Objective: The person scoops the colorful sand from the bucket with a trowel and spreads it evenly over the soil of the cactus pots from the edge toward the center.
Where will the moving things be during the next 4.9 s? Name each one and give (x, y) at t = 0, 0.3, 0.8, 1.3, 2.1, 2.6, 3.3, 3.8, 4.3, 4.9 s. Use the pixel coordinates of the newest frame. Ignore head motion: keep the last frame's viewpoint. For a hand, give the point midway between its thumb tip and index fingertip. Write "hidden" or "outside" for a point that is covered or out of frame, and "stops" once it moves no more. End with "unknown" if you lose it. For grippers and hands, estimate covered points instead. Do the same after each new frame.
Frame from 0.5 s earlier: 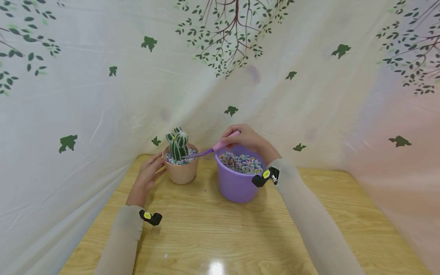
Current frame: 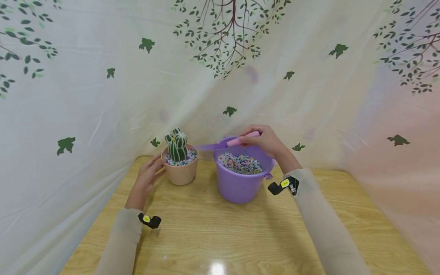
purple trowel with pink handle: (224, 144) (242, 141) (264, 149) (257, 152) (249, 157) (248, 158) (254, 153) (256, 148) (248, 140) (222, 145)
left hand: (163, 156) (157, 151) (204, 149) (217, 153) (217, 153) (217, 153) (217, 153) (217, 153) (208, 158) (164, 153)
right hand: (240, 139) (259, 137) (276, 145) (264, 146) (257, 152) (257, 154) (267, 149) (271, 146) (264, 137) (236, 140)

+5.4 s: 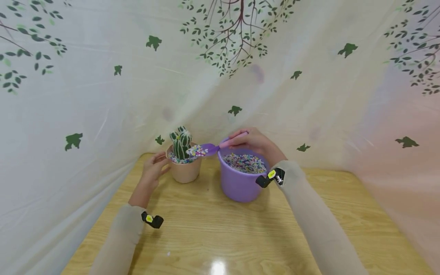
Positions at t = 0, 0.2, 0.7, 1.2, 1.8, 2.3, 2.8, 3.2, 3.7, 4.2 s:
right hand: (229, 141) (227, 140) (224, 140) (225, 139) (224, 139) (224, 138) (223, 137) stops

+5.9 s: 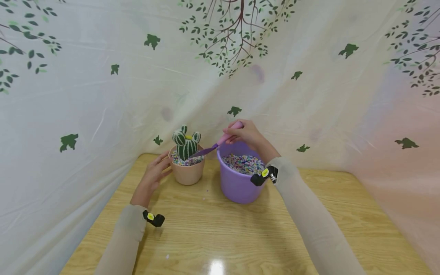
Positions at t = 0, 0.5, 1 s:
purple trowel with pink handle: (216, 146) (217, 148) (239, 138)
right hand: (226, 130) (228, 132) (254, 127)

